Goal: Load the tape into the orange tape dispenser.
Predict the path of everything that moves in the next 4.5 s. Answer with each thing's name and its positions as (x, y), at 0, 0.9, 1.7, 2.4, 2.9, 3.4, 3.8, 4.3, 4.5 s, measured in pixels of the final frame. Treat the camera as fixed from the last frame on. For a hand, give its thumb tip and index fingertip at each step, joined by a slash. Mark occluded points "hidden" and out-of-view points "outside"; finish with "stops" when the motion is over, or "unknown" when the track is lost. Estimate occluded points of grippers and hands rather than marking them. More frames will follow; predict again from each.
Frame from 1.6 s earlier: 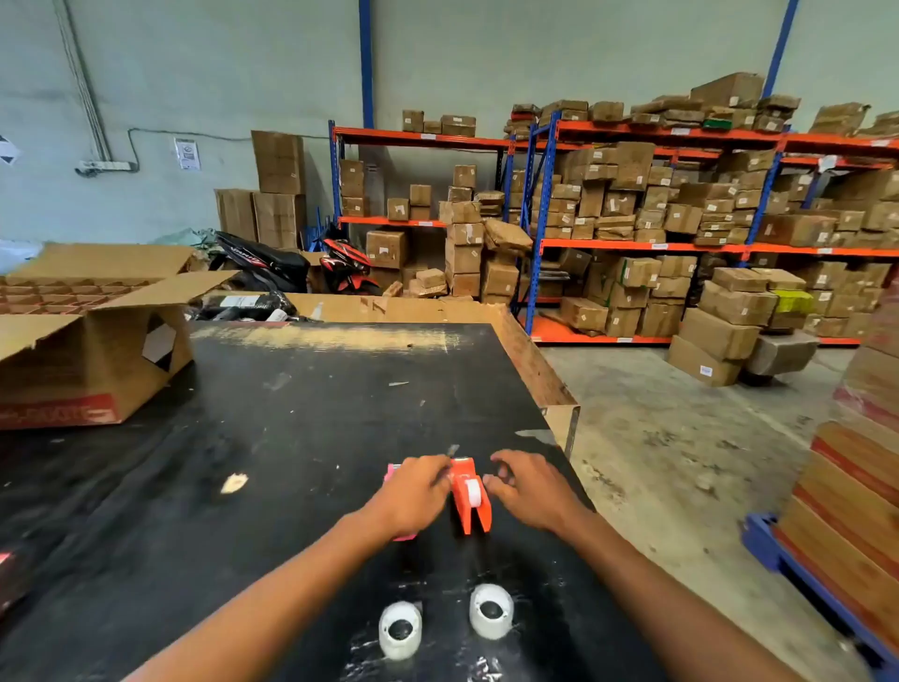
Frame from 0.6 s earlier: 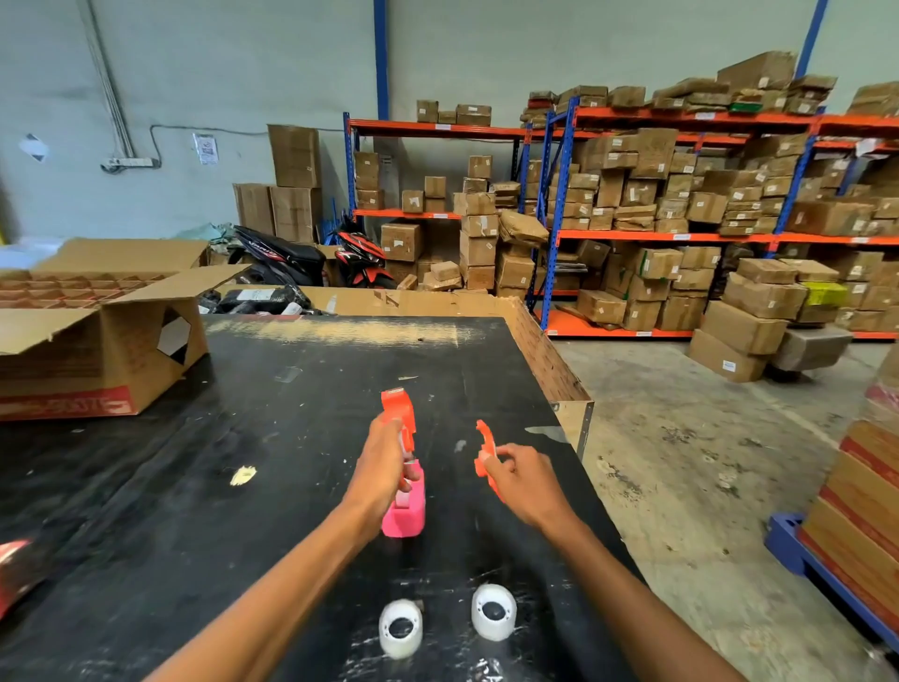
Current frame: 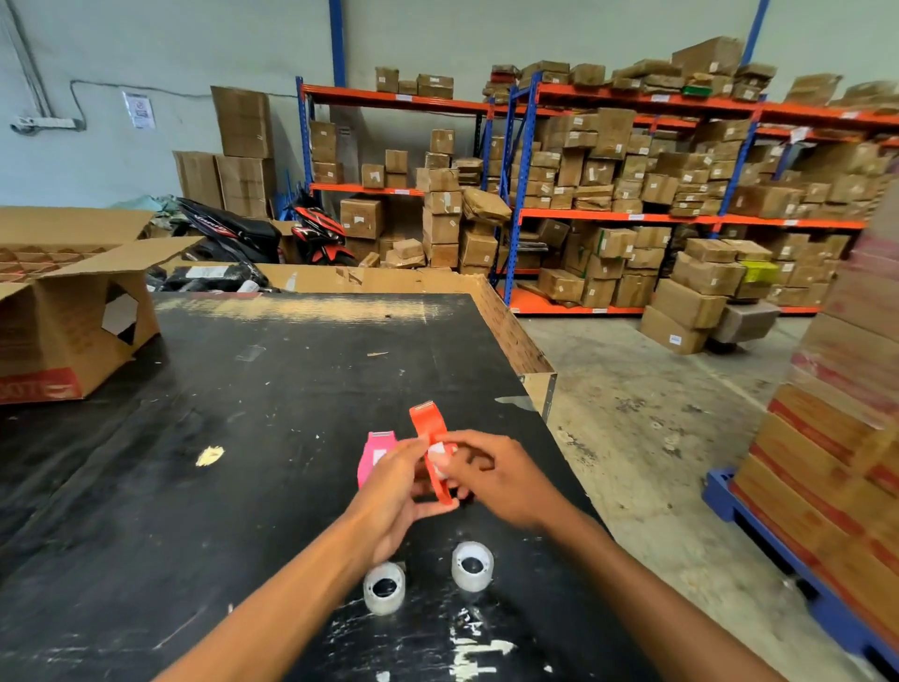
orange tape dispenser body: (433, 447) (404, 489) (380, 462) (391, 465) (378, 469) (375, 451) (372, 451) (372, 462) (377, 474)
orange dispenser side cover: (458, 435) (452, 469) (457, 467) (419, 460) (407, 467) (404, 451) (399, 454) (402, 467) (406, 477)
clear tape roll: (472, 565) (454, 531) (394, 476) (401, 479) (398, 483) (397, 467) (395, 467) (398, 478) (403, 485)
empty white tape core: (438, 454) hidden (548, 582) stops
left hand: (432, 437)/(455, 448) (404, 476)/(415, 475) (382, 461)/(392, 459) (387, 462)/(406, 466) (385, 457)/(396, 437) (382, 438)/(394, 413) (384, 434)/(394, 411) (389, 441)/(401, 421) (393, 450)/(408, 427)
right hand: (433, 459)/(424, 452) (444, 536)/(447, 484) (450, 455)/(457, 457) (424, 464)/(415, 439) (408, 478)/(398, 442) (413, 422)/(392, 400) (388, 461)/(391, 429) (389, 455)/(397, 450) (402, 416)/(408, 418)

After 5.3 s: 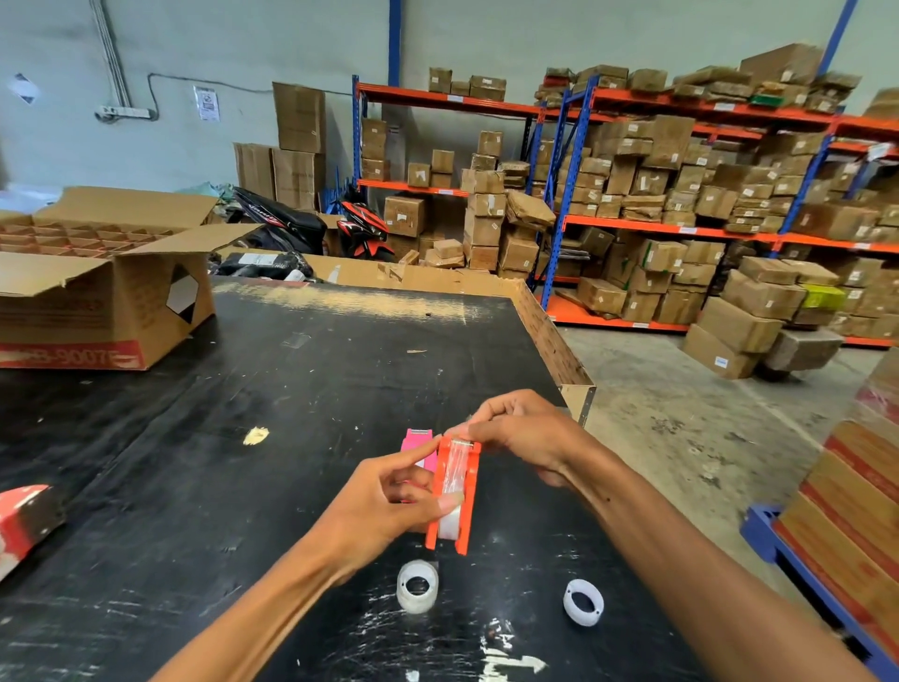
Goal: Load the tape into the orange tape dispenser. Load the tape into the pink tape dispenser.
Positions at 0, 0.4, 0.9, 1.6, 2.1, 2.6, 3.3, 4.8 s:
orange tape dispenser body: (454, 491) (487, 456) (501, 456) (480, 452) stops
orange dispenser side cover: (469, 496) (501, 458) (515, 458) (490, 464) stops
clear tape roll: (451, 512) (485, 469) (496, 466) hidden hidden hidden hidden (488, 461)
clear tape roll: (417, 586) (417, 586) (417, 586) (417, 586) (417, 586) (417, 586) (417, 586) (411, 566)
empty white tape core: hidden hidden (419, 458) (419, 458) (420, 436) (438, 457) (473, 479) (493, 620)
small clear plastic spindle: hidden hidden hidden hidden hidden hidden (444, 501) (378, 528)
left hand: (458, 506)/(449, 442) (484, 445)/(475, 455) (487, 450)/(490, 473) (430, 486)/(410, 425) (430, 498)/(419, 460) (436, 443)/(448, 463) (445, 484)/(463, 489) (371, 524)/(380, 517)
right hand: (454, 434)/(463, 440) (503, 436)/(486, 455) (505, 449)/(493, 473) (441, 444)/(435, 437) (423, 451)/(422, 450) (425, 471)/(419, 450) (460, 497)/(469, 464) (395, 587)/(405, 557)

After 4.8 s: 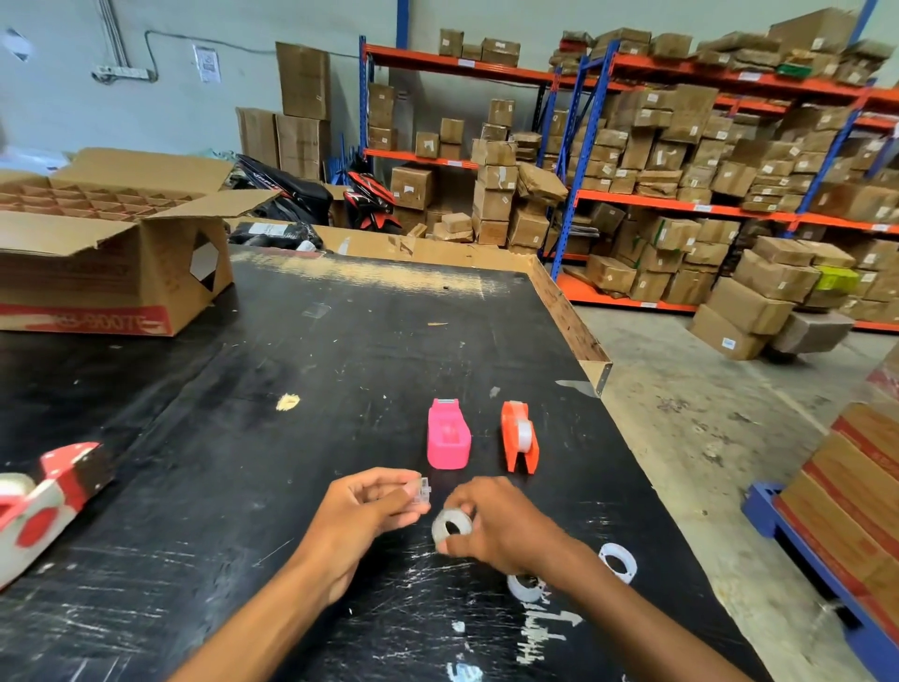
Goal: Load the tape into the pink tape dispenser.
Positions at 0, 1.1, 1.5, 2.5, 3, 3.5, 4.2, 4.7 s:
clear tape roll: (451, 527) (463, 473) (466, 458) (457, 411) (451, 428) stops
small clear plastic spindle: (421, 491) (452, 471) (472, 459) hidden hidden hidden hidden hidden
left hand: (415, 487)/(423, 480) (452, 465)/(465, 453) (461, 443)/(480, 443) (463, 420)/(454, 402) (460, 450)/(442, 416) (459, 449)/(437, 412) (460, 439)/(443, 410) (456, 441)/(442, 411)
right hand: (438, 546)/(444, 519) (463, 490)/(453, 447) (464, 477)/(455, 432) (464, 408)/(460, 407) (442, 416)/(450, 424) (440, 423)/(454, 425) (445, 423)/(447, 418) (448, 427)/(444, 422)

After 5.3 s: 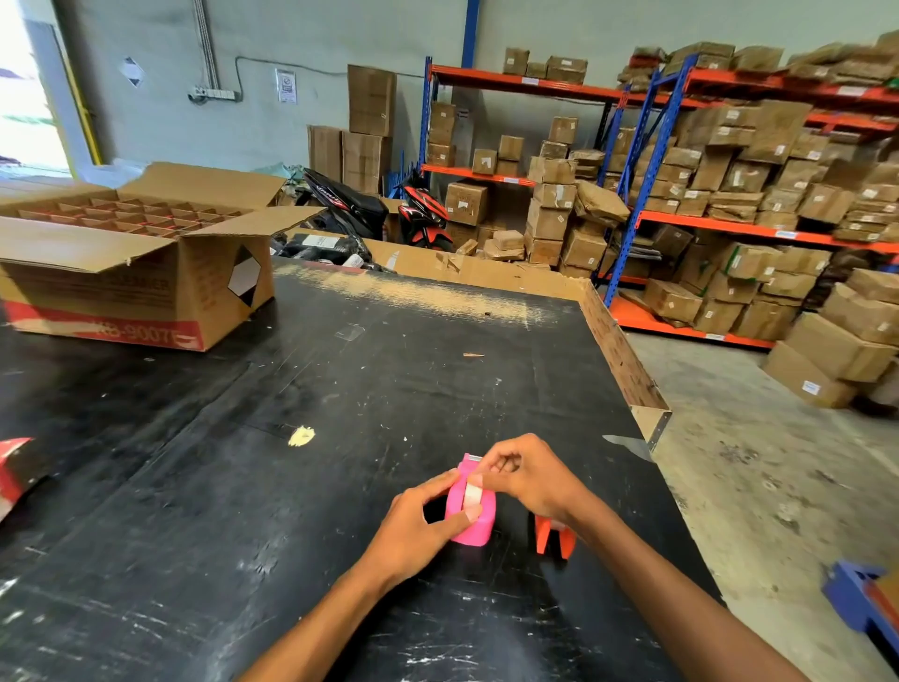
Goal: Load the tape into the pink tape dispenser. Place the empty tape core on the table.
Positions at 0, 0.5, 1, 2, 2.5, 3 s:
pink tape dispenser: (472, 503) (473, 502) (473, 502) (488, 493) stops
empty white tape core: hidden hidden hidden outside (578, 665) (412, 508)
empty white tape core: outside outside outside outside (480, 640) (366, 500)
left hand: (478, 511)/(463, 468) (477, 515)/(480, 480) (480, 514)/(479, 476) (550, 612)/(559, 572) (487, 680)/(504, 635) (368, 513)/(380, 459)
right hand: (473, 479)/(473, 480) (478, 446)/(481, 455) (481, 459)/(479, 461) (626, 664)/(629, 625) outside/(560, 634) (407, 512)/(403, 470)

